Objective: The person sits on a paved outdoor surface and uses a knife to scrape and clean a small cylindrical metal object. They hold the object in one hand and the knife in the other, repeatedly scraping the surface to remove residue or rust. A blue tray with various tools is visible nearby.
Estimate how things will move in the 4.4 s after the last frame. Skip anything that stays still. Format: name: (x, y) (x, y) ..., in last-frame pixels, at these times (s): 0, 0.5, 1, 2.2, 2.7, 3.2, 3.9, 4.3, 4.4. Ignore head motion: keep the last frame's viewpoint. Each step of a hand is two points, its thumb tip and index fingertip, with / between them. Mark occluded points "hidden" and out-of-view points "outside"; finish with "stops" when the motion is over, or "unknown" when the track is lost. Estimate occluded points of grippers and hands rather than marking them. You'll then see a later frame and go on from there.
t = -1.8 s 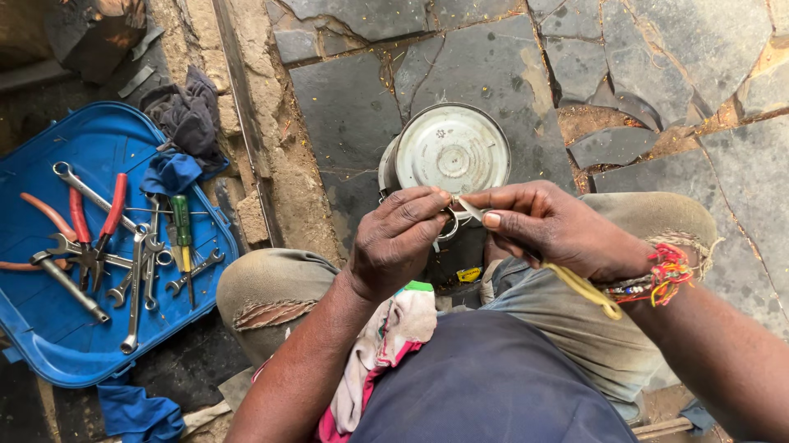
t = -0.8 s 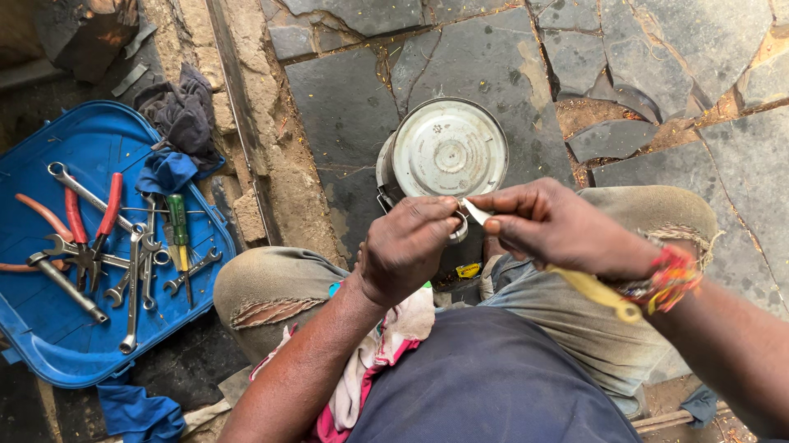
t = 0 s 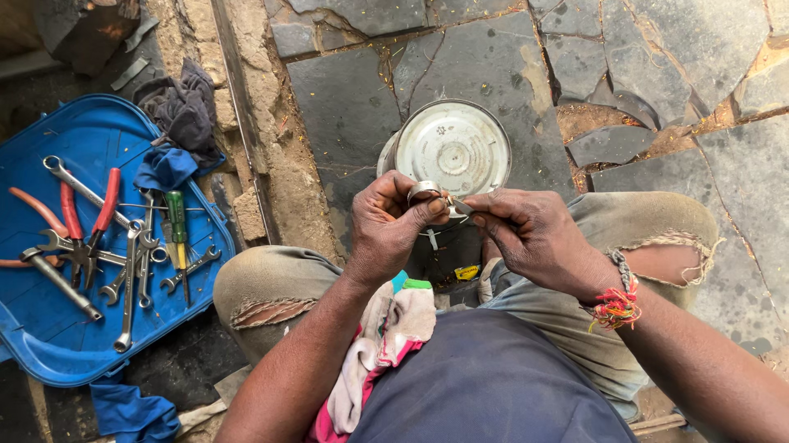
yellow-handled knife: (469, 209) (466, 210) (512, 195) (490, 258) (493, 200) (512, 271) (492, 267) (497, 268) (499, 268)
metal ring clamp with bolt: (425, 193) (427, 198) (438, 206) (455, 211) (432, 208) (441, 215) (451, 213) (427, 189) (424, 200)
left hand: (437, 202)/(428, 196) (442, 206)/(431, 202) (439, 212)/(436, 207) (446, 211)/(448, 209) (434, 208)/(437, 207) (438, 212)/(433, 213) (443, 211)/(444, 211) (432, 198)/(427, 195) (428, 200)/(426, 198)
right hand: (481, 221)/(468, 205) (481, 223)/(465, 206) (495, 212)/(477, 192) (467, 198)/(452, 182) (478, 218)/(459, 206) (473, 197)/(458, 188) (462, 193)/(450, 181) (465, 198)/(453, 183) (469, 217)/(455, 199)

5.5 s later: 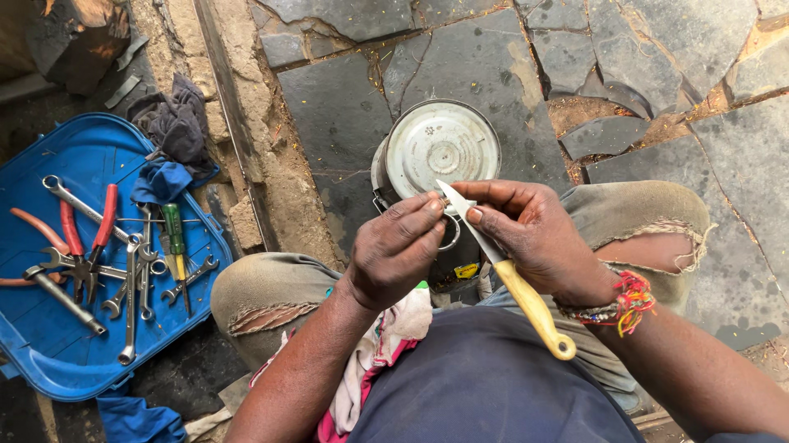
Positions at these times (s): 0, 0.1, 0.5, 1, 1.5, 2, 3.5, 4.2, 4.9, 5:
yellow-handled knife: (503, 266) (508, 266) (501, 267) (508, 261) (519, 263) (518, 266) (487, 263) (470, 267) (483, 262) (484, 266)
metal ring clamp with bolt: (446, 229) (450, 231) (446, 227) (449, 230) (457, 240) (455, 232) (413, 205) (411, 201) (400, 195) (406, 197)
left hand: (439, 234)/(438, 227) (442, 241)/(442, 230) (440, 224)/(438, 221) (442, 235)/(439, 232) (452, 242)/(442, 247) (445, 232)/(448, 230) (422, 211)/(412, 209) (421, 204)/(414, 205) (413, 201)/(404, 197) (417, 203)/(403, 203)
right hand: (470, 214)/(448, 194) (470, 213)/(447, 197) (464, 211)/(442, 194) (467, 212)/(445, 194) (474, 217)/(451, 204) (476, 220)/(452, 205) (458, 211)/(437, 192) (447, 217)/(433, 188) (460, 213)/(446, 182) (457, 213)/(438, 189)

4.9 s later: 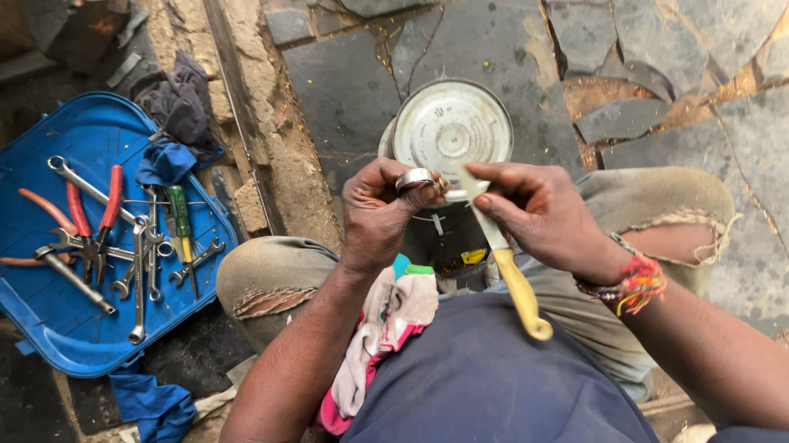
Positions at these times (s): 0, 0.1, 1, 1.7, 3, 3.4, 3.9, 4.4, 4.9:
yellow-handled knife: (502, 252) (503, 256) (488, 255) hidden (482, 253) (485, 247) (490, 238) (491, 247) (486, 254)
metal ring clamp with bolt: (417, 182) (423, 185) (424, 191) (422, 183) (421, 192) (405, 171) (398, 166) (413, 182) (419, 185)
left hand: (430, 188)/(421, 185) (434, 191)/(420, 190) (435, 193)/(424, 193) (428, 186)/(429, 185) (427, 189)/(418, 191) (415, 175)/(410, 173) (407, 172)/(400, 169) (425, 188)/(408, 190) (428, 186)/(415, 191)
right hand: (479, 201)/(464, 170) (476, 202)/(456, 177) (464, 205)/(447, 174) (489, 204)/(460, 179) (458, 198)/(440, 173) (464, 200)/(438, 165) (473, 187)/(460, 154) (460, 190)/(439, 166) (457, 197)/(437, 171)

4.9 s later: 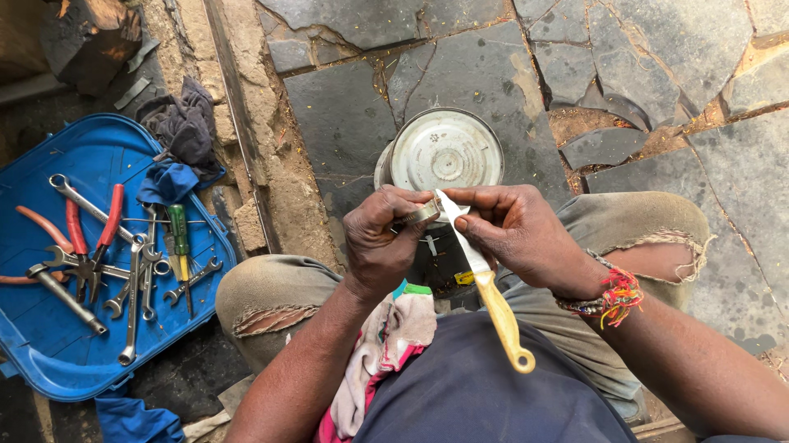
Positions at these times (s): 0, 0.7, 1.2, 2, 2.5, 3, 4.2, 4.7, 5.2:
yellow-handled knife: (485, 278) (486, 274) (488, 271) (490, 271) (492, 272) (485, 272) (473, 256) (478, 264) (450, 236)
metal ring clamp with bolt: (422, 213) (410, 201) (405, 198) (405, 199) (409, 204) (412, 210) (403, 196) (405, 198) (395, 186)
left hand: (430, 214)/(418, 218) (416, 210)/(409, 205) (419, 206)/(411, 201) (409, 200)/(407, 197) (424, 210)/(410, 212) (426, 212)/(416, 214) (413, 202)/(406, 191) (418, 202)/(410, 198) (405, 183)/(404, 182)
right hand: (457, 224)/(437, 200) (477, 214)/(457, 182) (455, 216)/(434, 196) (462, 220)/(432, 197) (458, 216)/(439, 198) (456, 218)/(437, 196) (466, 218)/(454, 188) (449, 216)/(433, 188) (441, 206)/(422, 177)

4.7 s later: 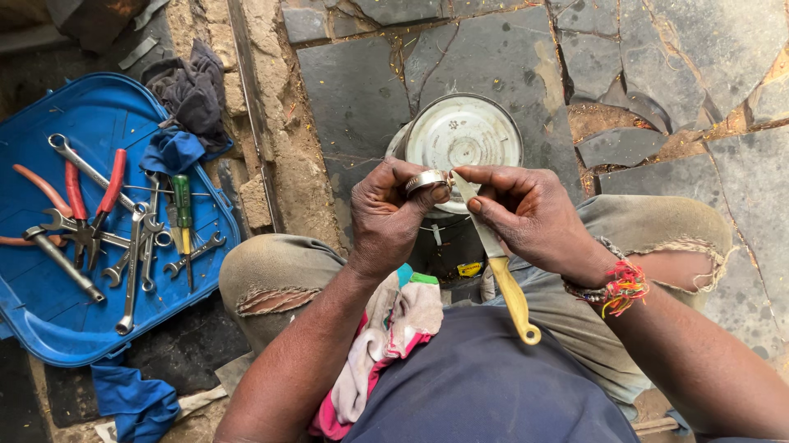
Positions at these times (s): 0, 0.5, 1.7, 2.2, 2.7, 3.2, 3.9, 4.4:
yellow-handled knife: (497, 257) (470, 226) (495, 237) (519, 237) (515, 232) (484, 220) (513, 241) (511, 231)
metal ring clamp with bolt: (428, 183) (416, 170) (438, 172) (437, 200) (442, 200) (437, 195) (448, 200) (442, 212)
left hand: (441, 189)/(433, 184) (427, 168)/(425, 166) (454, 208)/(432, 142) (457, 213)/(456, 189) (464, 217)/(459, 194) (461, 206)/(462, 189) (448, 190)/(453, 199) (448, 187)/(451, 202)
right hand: (471, 206)/(456, 175) (463, 194)/(446, 163) (470, 181)/(468, 187) (477, 199)/(463, 194) (479, 207)/(470, 206) (476, 208)/(467, 189) (470, 197)/(461, 222) (464, 206)/(463, 219)

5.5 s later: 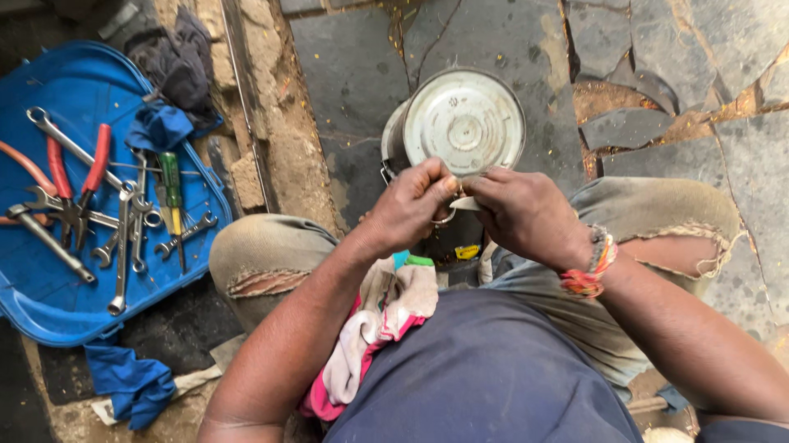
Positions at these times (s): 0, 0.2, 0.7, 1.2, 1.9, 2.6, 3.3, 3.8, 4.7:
yellow-handled knife: (475, 206) (489, 212) (523, 229) (485, 205) (524, 225) (484, 211) (511, 228) (514, 224) hidden
metal ring clamp with bolt: (445, 209) (445, 192) (444, 187) (444, 184) (443, 188) (437, 179) (441, 184) (441, 184) (437, 178)
left hand: (455, 179)/(448, 195) (456, 189)/(457, 184) (453, 197)/(460, 172) (456, 186)/(460, 175) (459, 203)/(466, 186) (455, 183)/(455, 175) (450, 183)/(452, 182) (457, 195)/(453, 180) (455, 188)/(452, 175)
right hand: (474, 207)/(467, 190) (472, 191)/(469, 179) (482, 190)/(470, 207) (480, 196)/(478, 177) (480, 197)/(474, 208) (469, 191)/(468, 169) (466, 193)/(459, 211) (468, 200)/(460, 201) (463, 198)/(463, 183)

